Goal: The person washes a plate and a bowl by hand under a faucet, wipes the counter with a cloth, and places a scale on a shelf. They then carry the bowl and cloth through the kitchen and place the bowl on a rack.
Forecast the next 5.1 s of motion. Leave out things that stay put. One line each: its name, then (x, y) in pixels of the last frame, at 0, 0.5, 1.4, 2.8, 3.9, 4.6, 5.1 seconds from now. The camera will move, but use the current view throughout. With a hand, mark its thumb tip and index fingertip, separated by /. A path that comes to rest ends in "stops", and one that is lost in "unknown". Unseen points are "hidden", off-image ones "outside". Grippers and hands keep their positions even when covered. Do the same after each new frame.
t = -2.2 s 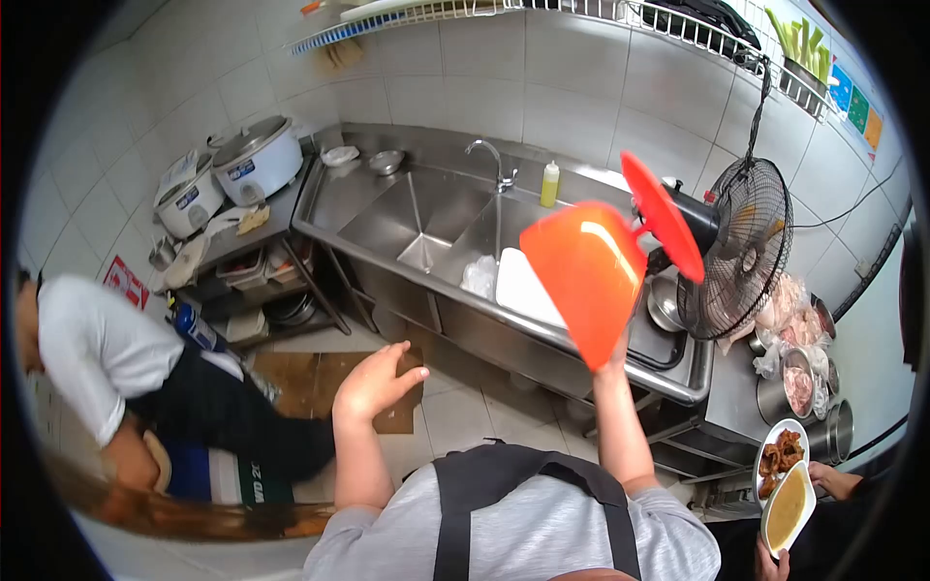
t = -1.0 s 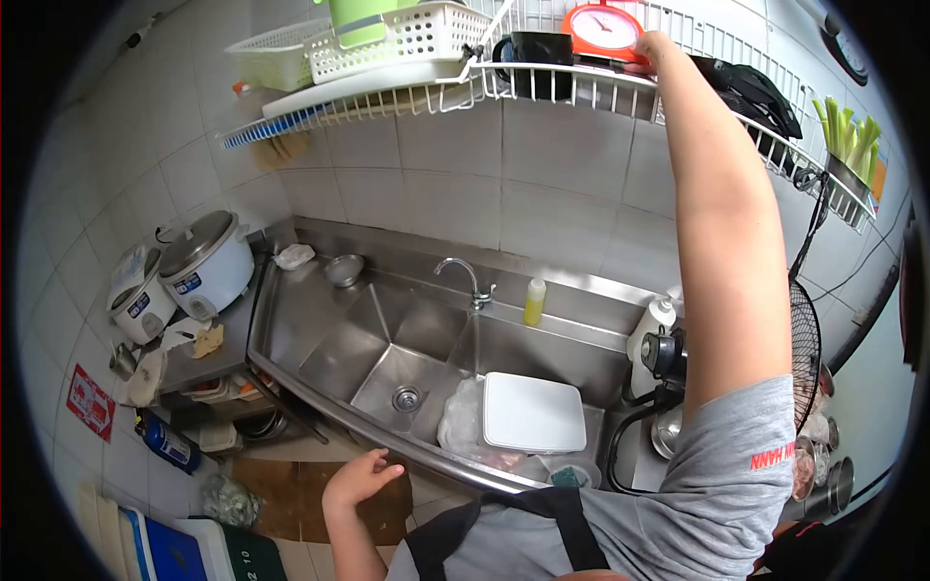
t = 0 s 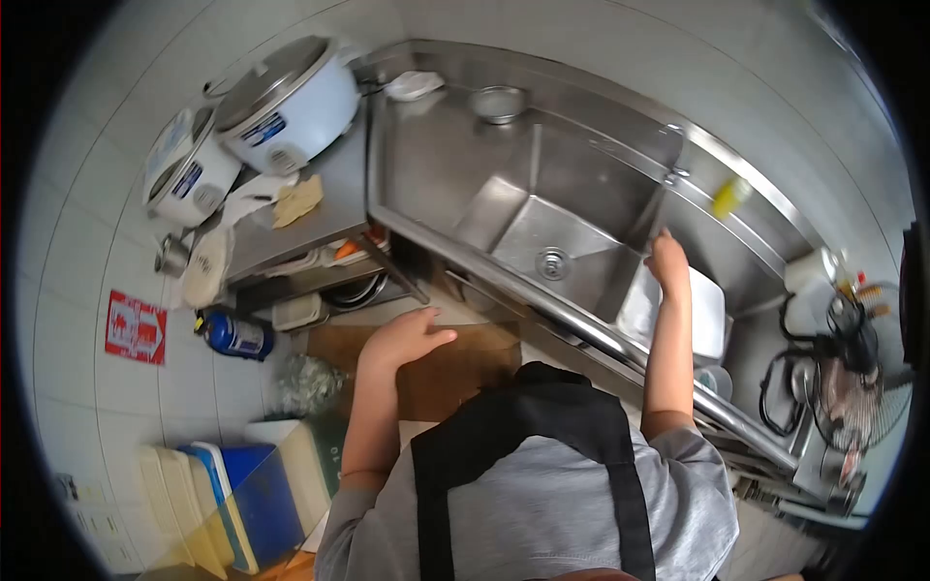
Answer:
yellow cloth: (296, 200) (296, 200) (312, 193) (367, 139) (436, 120) (457, 187) (414, 159)
small black-handled knife: (257, 198) (257, 198) (241, 195) (208, 268) stops
left hand: (451, 336)/(433, 314) (314, 205)/(296, 205) (250, 199)/(245, 206) (245, 198)/(240, 193) (435, 106)/(438, 108) (476, 107)/(475, 104) (478, 106)/(474, 103)
right hand: (644, 246)/(647, 237) (468, 173)/(472, 168) (308, 200)/(295, 192) (351, 152)/(354, 137) (414, 119)/(427, 106) (431, 174)/(433, 159) (395, 150)/(402, 134)

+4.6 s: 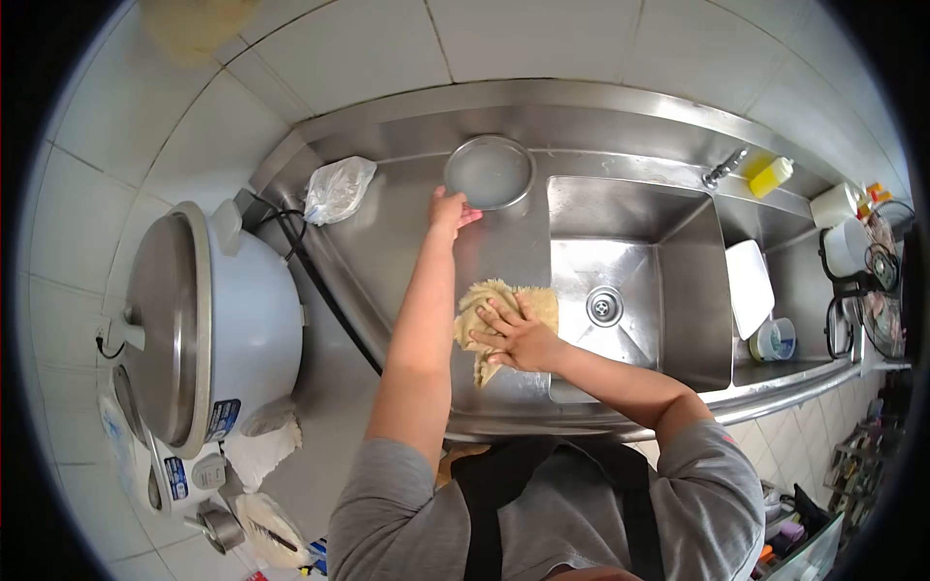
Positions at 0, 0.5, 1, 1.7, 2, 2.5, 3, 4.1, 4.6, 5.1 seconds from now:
yellow cloth: (503, 322) (404, 294) (509, 178) (692, 186) (570, 187) (479, 232) stops
steel bowl: (488, 173) (489, 175) (448, 160) (455, 246) (478, 279) (600, 288) (625, 282) (661, 240) (641, 257) (636, 261)
chrome faucet lever: hidden hidden hidden hidden (743, 187) (754, 190) (740, 174) (728, 176) stops
left hand: (466, 198)/(455, 189) (473, 199)/(455, 190) (427, 196)/(405, 182) (432, 289)/(410, 266) (444, 328)/(412, 292) (574, 321)/(550, 282) (610, 292)/(616, 256) (653, 221)/(646, 217) (631, 241)/(625, 239) (617, 249)/(614, 247)
right hand: (491, 357)/(475, 330) (395, 323)/(387, 293) (474, 178)/(483, 154) (696, 192)/(698, 180) (583, 192)/(581, 173) (726, 204)/(728, 196) (742, 181)/(736, 174) (744, 324)/(739, 324) (759, 313)/(746, 314) (761, 337)/(766, 336)

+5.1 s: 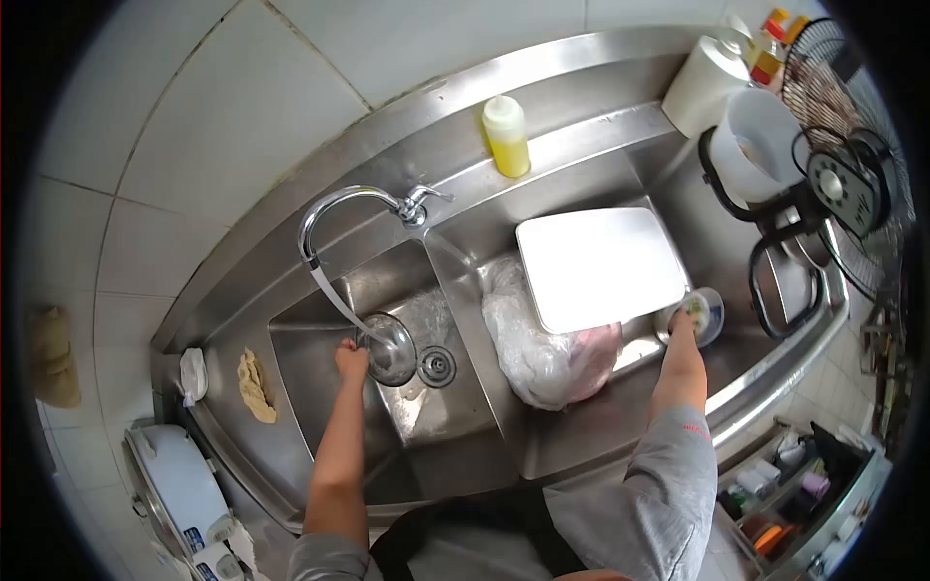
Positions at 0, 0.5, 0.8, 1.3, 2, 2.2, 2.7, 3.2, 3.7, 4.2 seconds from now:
steel bowl: (387, 349) (400, 335) (397, 334) (360, 376) (360, 375) (361, 358) (346, 357) (341, 353) (331, 374) (359, 357)
blue-green scrubbing pad: (696, 332) (706, 336) (520, 341) (365, 389) (380, 375) (386, 336) (384, 316) (385, 361) (362, 306) (385, 313)
left hand: (359, 349)/(354, 348) (375, 320)/(374, 306) (363, 325)/(367, 314) (326, 370)/(327, 355) (330, 356)/(332, 336) (335, 345)/(333, 324) (318, 336)/(323, 317) (319, 343)/(319, 326) (305, 361)/(301, 341) (340, 335)/(339, 314)
right hand: (673, 313)/(684, 306) (701, 316)/(699, 309) (514, 332)/(504, 317) (371, 408)/(354, 392) (379, 385)/(364, 374) (368, 371)/(365, 358) (365, 360)/(354, 346) (334, 373)/(335, 355) (342, 313)/(340, 295) (364, 330)/(371, 317)

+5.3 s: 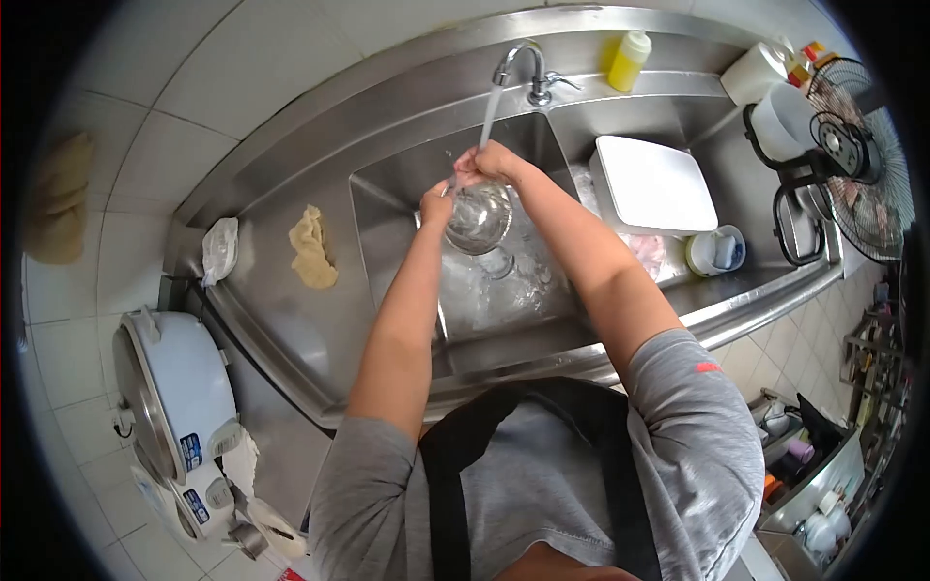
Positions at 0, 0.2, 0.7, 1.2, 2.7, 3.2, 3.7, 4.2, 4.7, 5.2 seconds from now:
yellow cloth: (311, 247) (311, 247) (311, 247) (311, 247) (485, 366) (357, 347) (342, 366) stops
steel bowl: (477, 215) (491, 199) (487, 172) (464, 203) (452, 186) (445, 182) (490, 186) (480, 198) (445, 259) (479, 216)
left hand: (455, 191)/(450, 178) (466, 174)/(464, 170) (468, 157)/(451, 147) (428, 225)/(427, 217) (462, 386)/(482, 375) (348, 357)/(356, 339) (490, 155)/(481, 126) (457, 176)/(459, 167) (430, 241)/(426, 226) (450, 205)/(450, 194)
right hand: (462, 163)/(459, 164) (456, 167)/(453, 169) (482, 140)/(473, 134) (490, 186)/(495, 164) (483, 189)/(485, 172) (475, 163)/(446, 141) (507, 154)/(488, 143) (472, 152)/(477, 144) (472, 171)/(467, 172) (463, 166)/(460, 172)

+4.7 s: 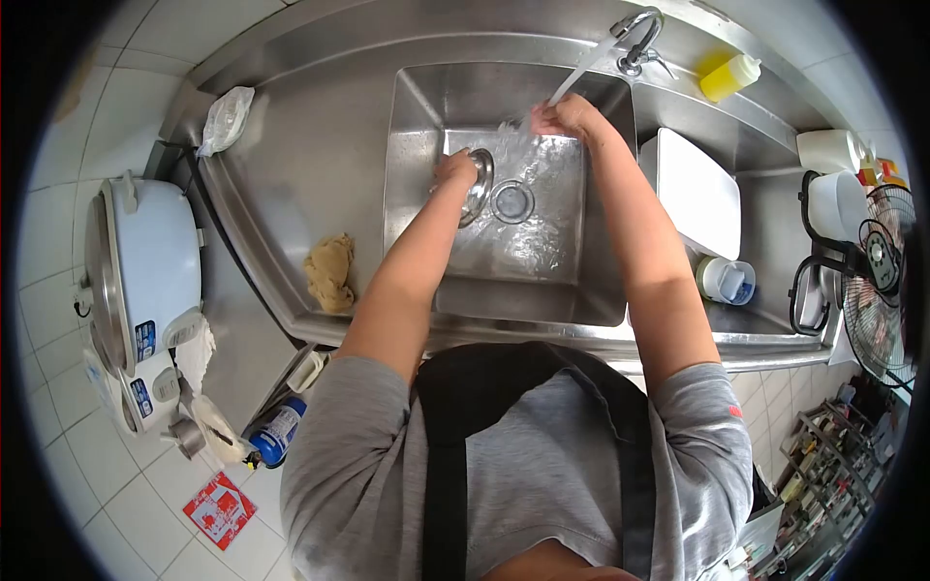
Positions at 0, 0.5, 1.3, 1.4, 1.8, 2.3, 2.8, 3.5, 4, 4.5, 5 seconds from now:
steel bowl: (472, 187) (525, 156) (490, 154) (482, 154) (510, 128) (536, 119) (531, 115) (530, 204) (557, 138) (550, 134) (540, 176)
left hand: (463, 164)/(463, 147) (499, 134)/(502, 123) (475, 147)/(497, 157) (474, 152)/(492, 161) (475, 126)/(477, 121) (502, 108)/(506, 108) (494, 102)/(492, 106) (531, 173)/(534, 154) (550, 92)/(545, 86) (544, 103)/(545, 89) (522, 151)/(511, 140)
right hand: (542, 108)/(533, 108) (536, 101)/(529, 104) (527, 149)/(517, 111) (520, 154)/(505, 115) (548, 88)/(556, 84) (584, 39)/(572, 70) (550, 159)/(547, 139) (522, 181)/(526, 177) (551, 76)/(543, 79) (689, 75)/(687, 68) (642, 103)/(644, 72)

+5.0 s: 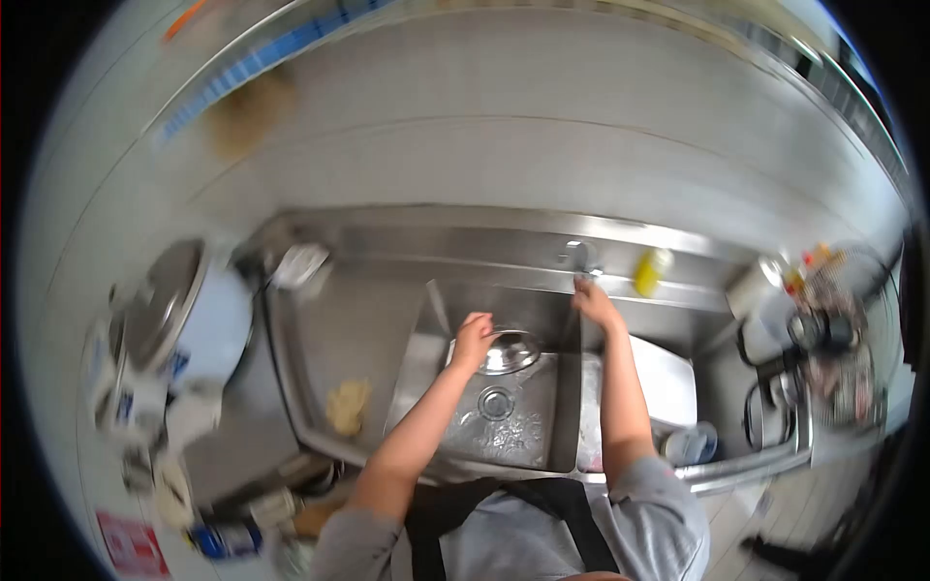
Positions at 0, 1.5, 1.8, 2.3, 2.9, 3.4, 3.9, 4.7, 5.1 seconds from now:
yellow cloth: (347, 407) (336, 394) (434, 354) (440, 348) (484, 339) (609, 514) outside hidden hidden
steel bowl: (506, 352) (478, 363) (419, 365) (429, 367) (451, 368) (668, 468) (765, 533) (814, 542) (850, 504)
left hand: (496, 335)/(489, 327) (325, 383)/(322, 377) (364, 353)/(353, 331) (390, 356)/(396, 351) (426, 372)/(424, 351) (644, 454)/(639, 428) (760, 524)/(764, 513) (811, 534)/(809, 536) (848, 500)/(844, 502)
right hand: (573, 302)/(578, 283) (497, 374)/(503, 355) (440, 380)/(440, 376) (401, 366)/(407, 351) (503, 358)/(491, 345) (673, 508)/(662, 489) outside unknown

